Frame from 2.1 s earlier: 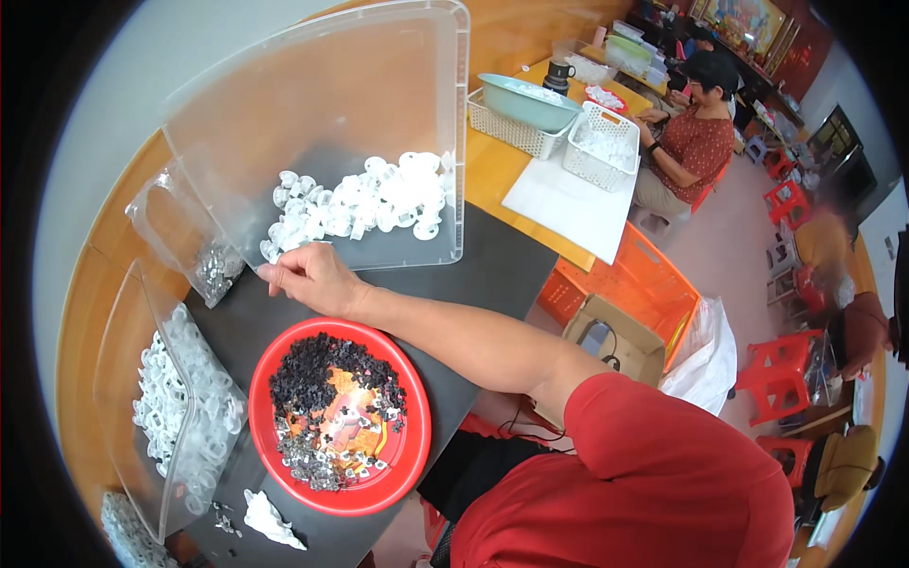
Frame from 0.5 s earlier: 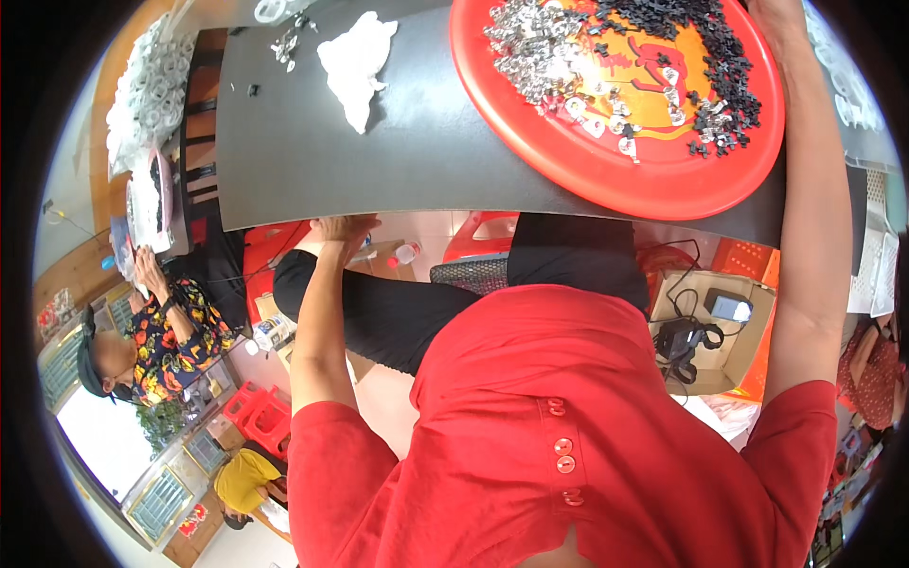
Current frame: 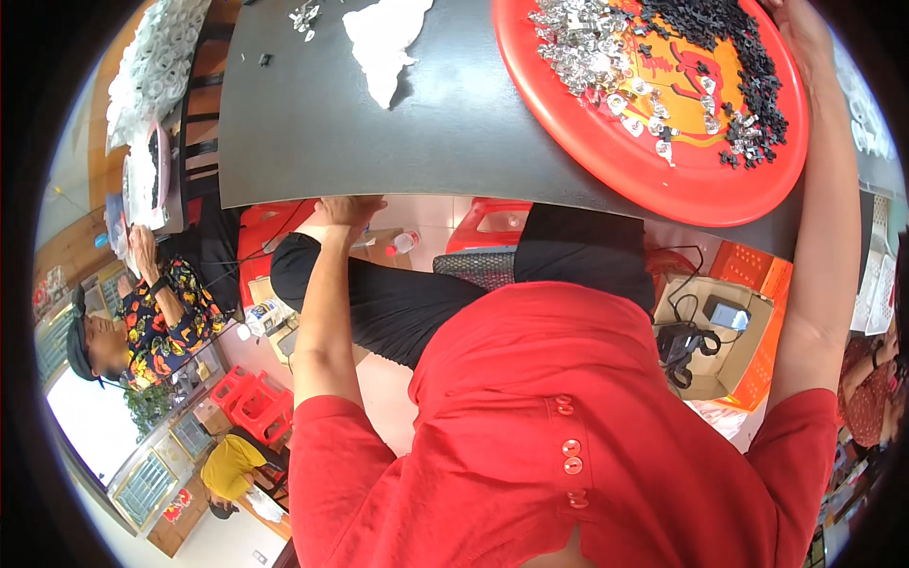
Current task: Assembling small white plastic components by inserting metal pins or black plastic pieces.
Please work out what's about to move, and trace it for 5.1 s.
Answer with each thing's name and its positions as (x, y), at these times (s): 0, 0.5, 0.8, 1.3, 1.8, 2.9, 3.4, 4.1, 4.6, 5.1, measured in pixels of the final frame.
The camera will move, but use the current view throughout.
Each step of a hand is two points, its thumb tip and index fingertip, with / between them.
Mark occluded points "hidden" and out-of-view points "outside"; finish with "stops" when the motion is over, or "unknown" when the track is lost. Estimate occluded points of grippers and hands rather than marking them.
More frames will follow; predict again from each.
white round plastic component: hidden hidden hidden hidden hidden (804, 110) (778, 102) outside (550, 55) (616, 101)
small metal pin clip: hidden hidden hidden hidden hidden hidden hidden hidden (638, 73) (660, 63)
left hand: (375, 189)/(355, 180) (373, 186)/(354, 173) (376, 188)/(358, 172) (384, 176)/(368, 155) (474, 225)/(481, 191) (519, 249)/(531, 235) (684, 133)/(692, 44) outside (564, 68)/(568, 32) (628, 75)/(632, 71)

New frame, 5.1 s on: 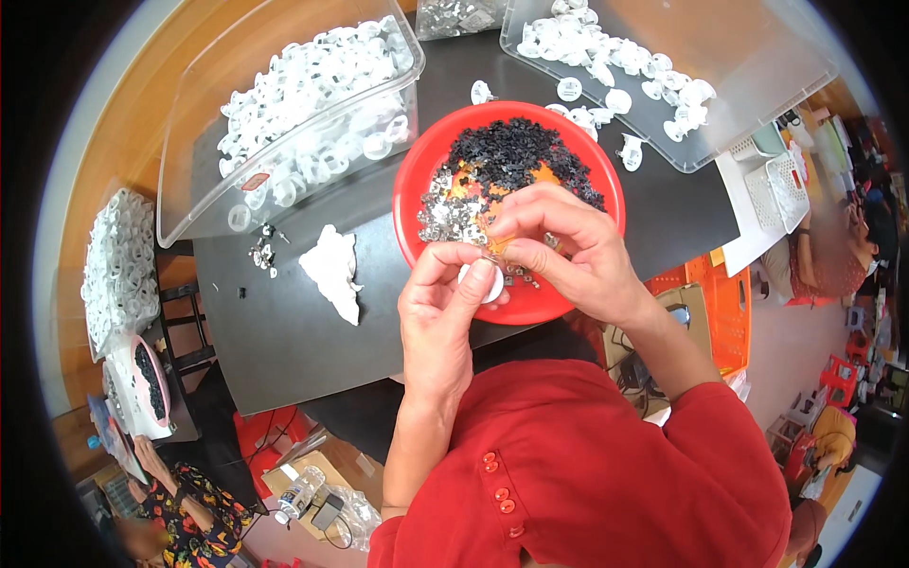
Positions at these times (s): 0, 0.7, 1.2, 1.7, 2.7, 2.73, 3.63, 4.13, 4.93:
white round plastic component: (483, 281) (489, 259) (489, 264) (479, 252) (435, 260) (431, 261) (458, 269) (478, 277) (465, 282)
small metal pin clip: (496, 247) (497, 250) (489, 264) (476, 253) hidden hidden hidden hidden hidden
small black plastic piece: hidden hidden hidden hidden hidden hidden (482, 240) (481, 267) (488, 272)
left hand: (483, 264)/(485, 256) (505, 281)/(469, 221) (503, 287)/(467, 236) (466, 259)/(469, 223) (424, 270)/(423, 237) (416, 271)/(413, 237) (455, 271)/(465, 251) (466, 266)/(483, 258) (479, 277)/(480, 275)
right hand: (511, 253)/(501, 240) (520, 254)/(524, 245) (523, 262)/(521, 252) (508, 255)/(501, 250) (545, 220)/(543, 213) (552, 210)/(552, 203) (499, 248)/(499, 228) (498, 270)/(493, 252) (509, 275)/(510, 258)

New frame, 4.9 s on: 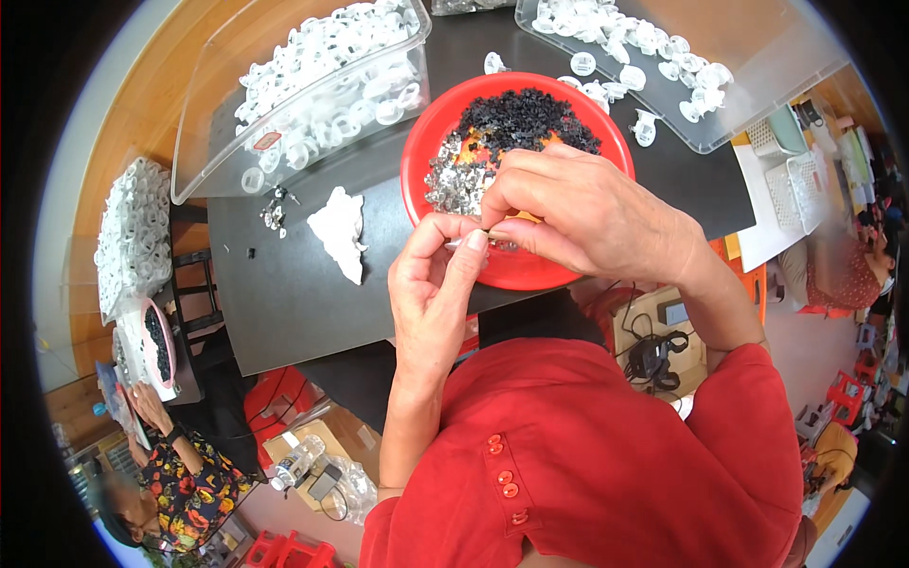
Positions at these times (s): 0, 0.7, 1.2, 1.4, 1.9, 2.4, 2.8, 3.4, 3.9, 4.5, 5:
white round plastic component: (466, 243) (488, 219) (482, 220) (481, 220) (480, 219) (481, 218) (478, 219) (466, 215) (464, 226) (463, 223) hidden
left hand: (480, 238)/(481, 237) (472, 230)/(477, 192) (467, 235)/(474, 194) (460, 234)/(468, 196) (468, 237)/(466, 200) (472, 233)/(471, 198) (475, 234)/(467, 206) (471, 231)/(460, 207) (470, 242)/(463, 217) (469, 240)/(459, 214) (283, 105)/(380, 68)
right hand: (509, 235)/(510, 219) (510, 230)/(522, 214) (501, 228)/(512, 215) (498, 227)/(510, 211) (501, 227)/(515, 212) (504, 231)/(514, 218) (502, 231)/(508, 220) (487, 233)/(494, 219) (488, 238)/(493, 228) (494, 234)/(488, 222) (502, 51)/(512, 46)

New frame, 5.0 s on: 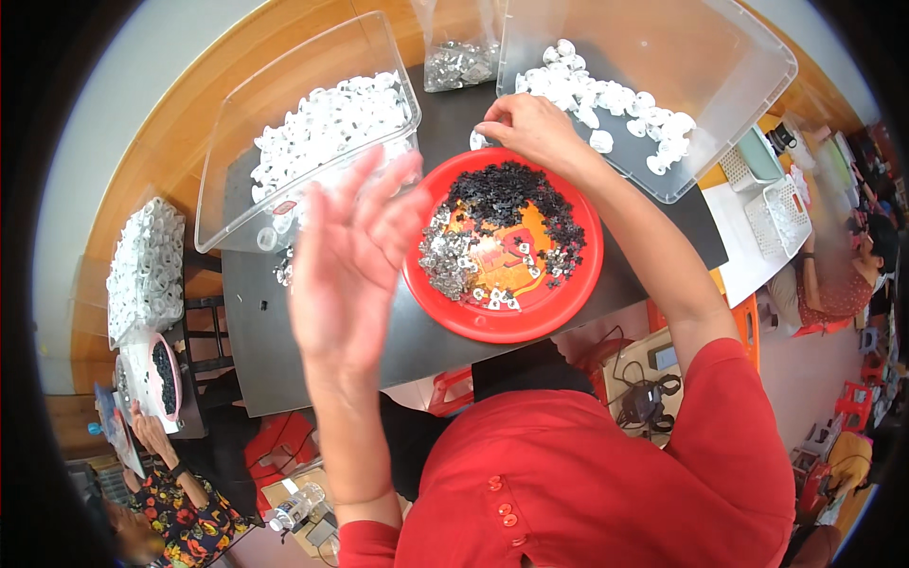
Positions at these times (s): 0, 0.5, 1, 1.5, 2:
white round plastic component: (479, 139) (478, 166) (439, 258) (441, 271) (447, 279)
left hand: (307, 186)/(381, 155) (437, 263)/(436, 237) (444, 270)/(437, 244) (431, 276)/(434, 247) (431, 281)/(439, 250)
right hand: (485, 126)/(495, 120) (492, 158)/(491, 160) (491, 227)/(485, 227) (533, 243)/(537, 233) (529, 237)/(528, 234)

